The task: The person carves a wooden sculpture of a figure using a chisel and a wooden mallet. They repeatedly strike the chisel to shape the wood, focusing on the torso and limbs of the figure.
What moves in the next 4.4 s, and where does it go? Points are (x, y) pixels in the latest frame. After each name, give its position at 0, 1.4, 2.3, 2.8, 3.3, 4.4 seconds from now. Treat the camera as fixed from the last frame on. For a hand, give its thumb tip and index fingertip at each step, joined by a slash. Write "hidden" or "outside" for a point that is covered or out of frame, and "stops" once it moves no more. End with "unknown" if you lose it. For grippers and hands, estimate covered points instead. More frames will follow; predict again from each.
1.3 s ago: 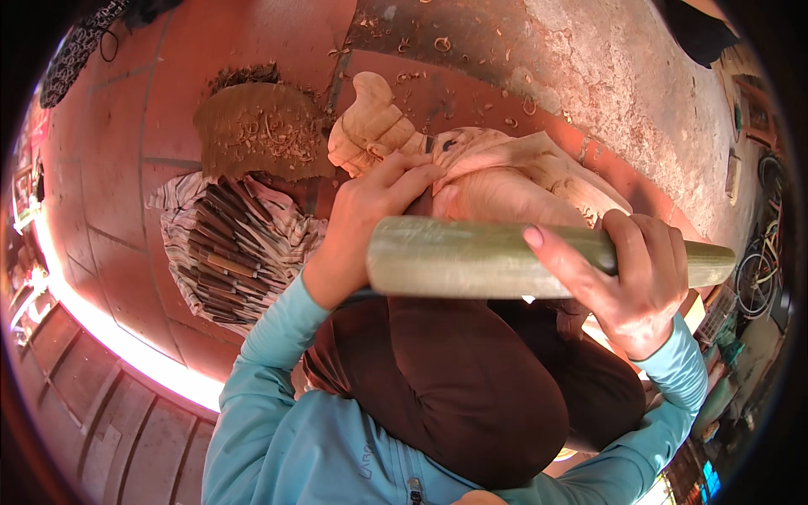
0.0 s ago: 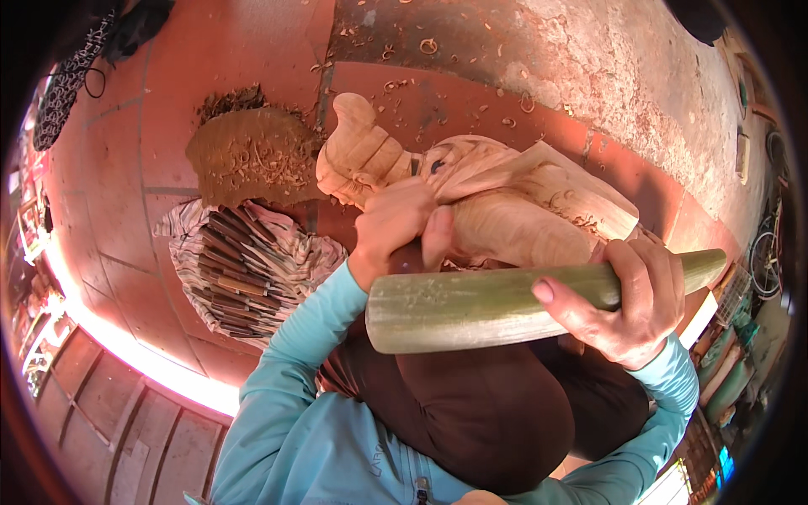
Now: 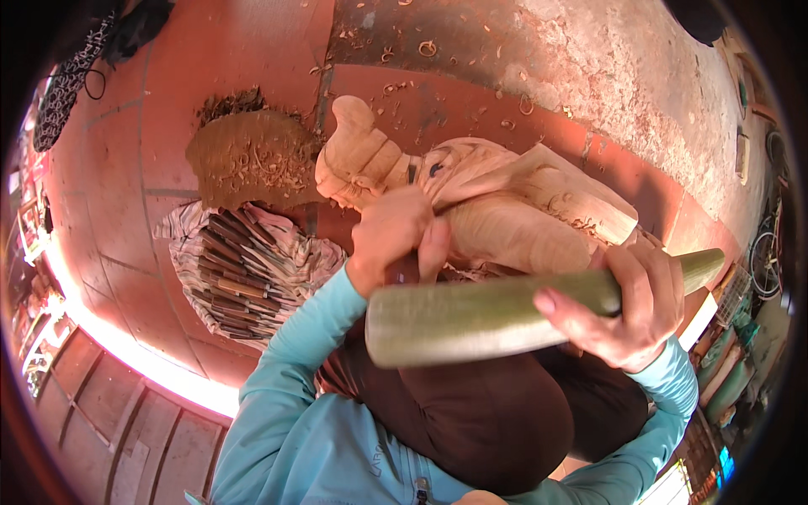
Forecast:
long green mallet bar: (543, 311) (538, 270) (548, 204) (522, 219) (503, 257) (525, 170)
wooden-handled chisel: (407, 227) (411, 204) hidden hidden hidden hidden
left hand: (445, 227)/(421, 252) (451, 164)/(419, 204) (427, 155)/(422, 159) (424, 143)/(424, 152) (419, 143)/(421, 181) (428, 159)/(425, 162)
right hand: (542, 293)/(524, 299) (574, 259)/(570, 202) (593, 216)/(581, 129) (578, 219)/(589, 122) (586, 223)/(575, 134) (594, 198)/(591, 101)

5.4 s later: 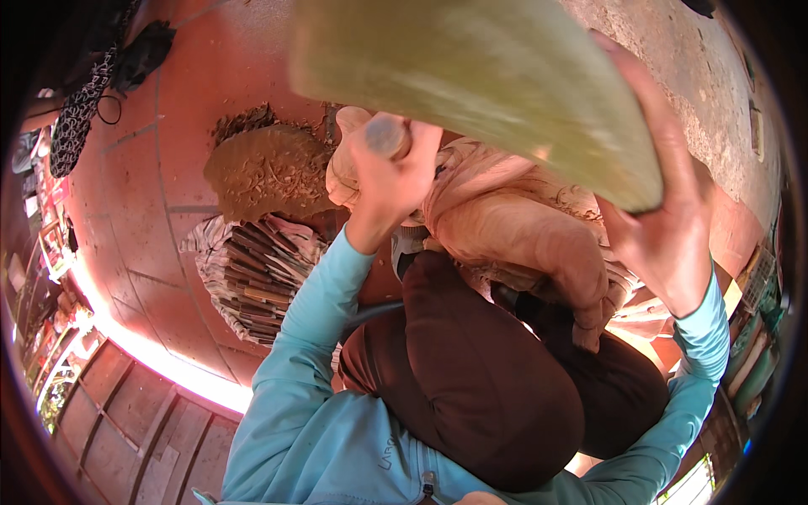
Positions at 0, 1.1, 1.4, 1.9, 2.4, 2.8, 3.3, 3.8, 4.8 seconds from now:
long green mallet bar: (524, 82) (532, 88) (525, 251) (500, 364) (504, 358) (489, 391) (479, 407) (494, 354) (487, 365)
wooden-handled chisel: (389, 141) (367, 165) (389, 273) (400, 266) (398, 272) (401, 263) (397, 269) stops
left hand: (429, 116)/(433, 116) (405, 129)/(404, 139) (423, 281)/(408, 280) (433, 280)/(414, 285) (434, 295)/(411, 296) (414, 278)/(414, 268) (409, 283)/(408, 274) (400, 278)/(399, 266) (404, 283)/(406, 270)
right hand: (609, 166)/(595, 59) (612, 156)/(580, 61) (576, 251)/(559, 174) (492, 340)/(432, 363) (516, 342)/(455, 349) (515, 362)/(448, 382) (488, 386)/(426, 408) (483, 346)/(394, 373) (487, 356)/(404, 382)

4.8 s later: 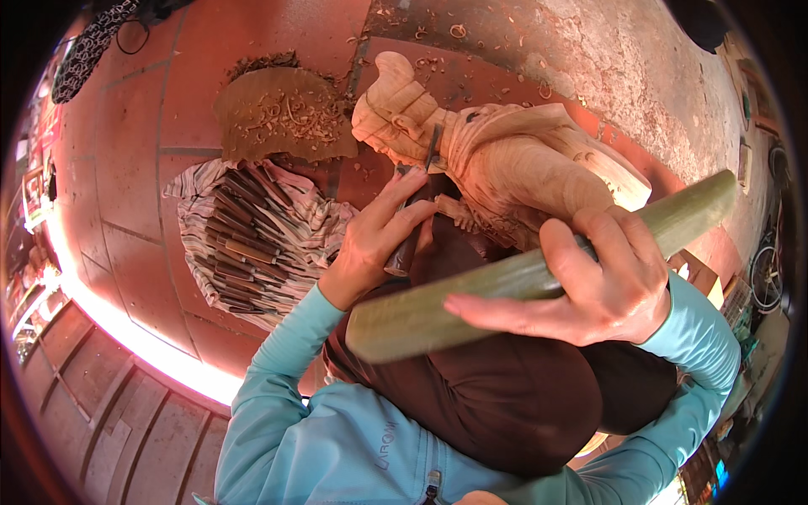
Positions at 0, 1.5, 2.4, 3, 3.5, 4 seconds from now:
long green mallet bar: (543, 273) (563, 262) (569, 263) (569, 261) (559, 292) (568, 264)
wooden-handled chisel: (417, 205) (420, 200) (424, 197) (421, 191) (423, 196) (432, 191)
left hand: (422, 223)/(431, 204) (428, 223)/(435, 201) (436, 215)/(444, 193) (430, 204)/(442, 188) (433, 204)/(440, 186) (446, 201)/(450, 172)
right hand: (531, 277)/(456, 288) (523, 270)/(467, 279) (536, 261)/(501, 275) (549, 252)/(514, 257) (535, 289)/(521, 296) (558, 247)/(547, 247)

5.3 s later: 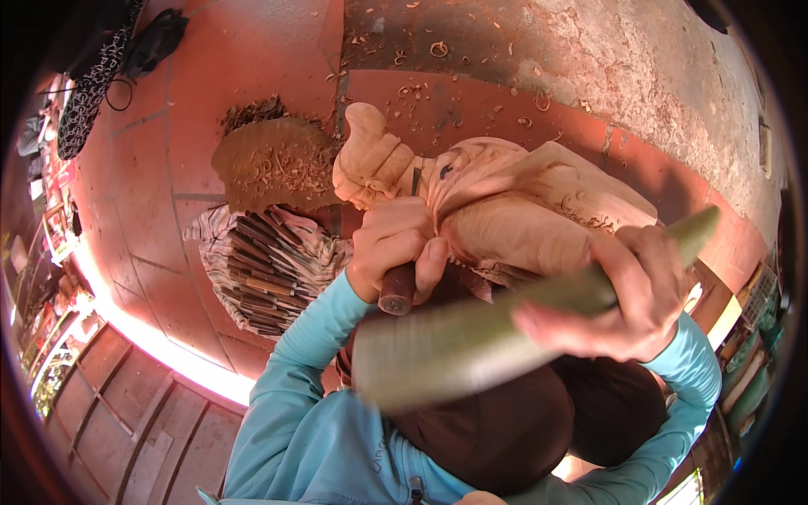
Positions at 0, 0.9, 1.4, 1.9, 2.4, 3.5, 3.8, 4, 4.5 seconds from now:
long green mallet bar: (543, 322) (557, 327) (569, 298) (546, 217) (551, 155) (550, 116) (553, 130) (533, 121) (555, 80)
wooden-handled chisel: (405, 246) (415, 232) (418, 217) hidden hidden (368, 186) (383, 168) (394, 155) (422, 123)
left hand: (443, 239)/(419, 256) (451, 222)/(423, 243) (453, 204)/(422, 229) (455, 174)/(430, 185) (455, 191)/(449, 143) (400, 168)/(417, 152) (443, 148)/(446, 127) (444, 152)/(455, 137) (455, 112)/(456, 107)
right hand: (543, 299)/(516, 319) (547, 302)/(528, 312) (563, 272)/(544, 274) (604, 209)/(570, 137) (624, 184)/(592, 104) (612, 164)/(607, 78) (618, 160)/(581, 82) (613, 154)/(583, 74) (607, 133)/(591, 48)

